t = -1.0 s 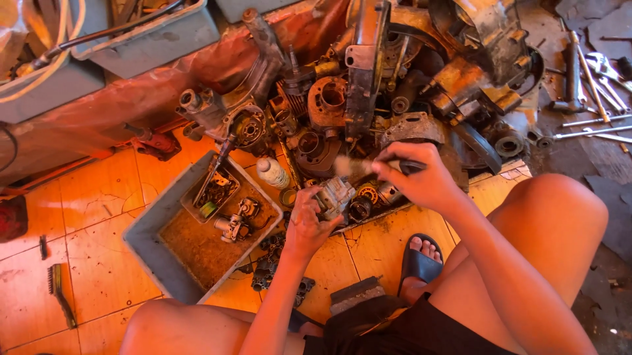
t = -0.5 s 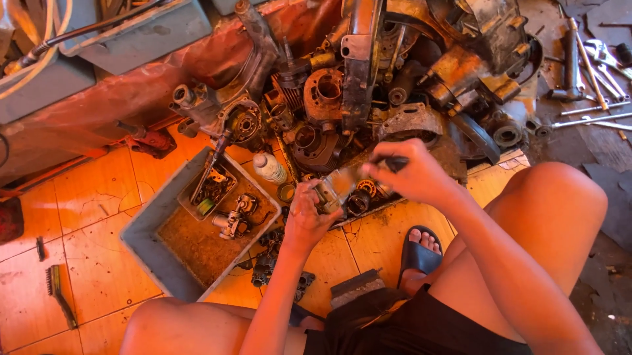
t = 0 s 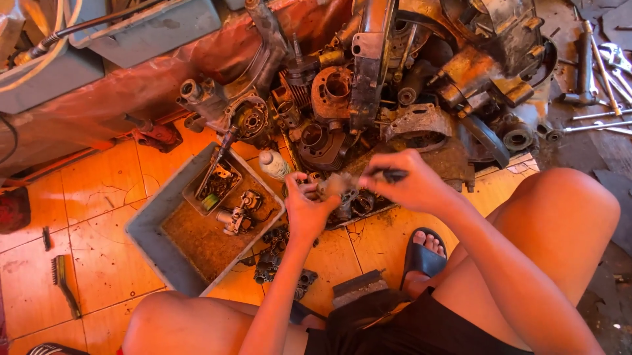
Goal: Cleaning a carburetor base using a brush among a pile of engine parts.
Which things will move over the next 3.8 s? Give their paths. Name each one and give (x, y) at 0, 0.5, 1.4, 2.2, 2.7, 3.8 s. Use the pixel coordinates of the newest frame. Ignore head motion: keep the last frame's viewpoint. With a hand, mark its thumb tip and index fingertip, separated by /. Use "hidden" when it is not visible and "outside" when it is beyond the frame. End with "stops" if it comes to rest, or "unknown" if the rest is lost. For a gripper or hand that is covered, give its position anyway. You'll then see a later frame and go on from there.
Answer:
silver carburetor body: (330, 187) (331, 185) (332, 182) (324, 180) (346, 178) (361, 182)
black-handled paintbrush: (364, 180) (355, 190) (370, 174) (369, 153) hidden (376, 160)
left hand: (337, 197)/(309, 179) (315, 185)/(320, 193) (320, 191)/(320, 186) (317, 191)/(304, 189) (351, 205)/(336, 191) (308, 194)/(297, 177)
right hand: (364, 183)/(364, 186) (354, 184)/(356, 188) (370, 171)/(373, 177) (377, 150)/(367, 154) (338, 187)/(362, 173) (365, 177)/(380, 159)

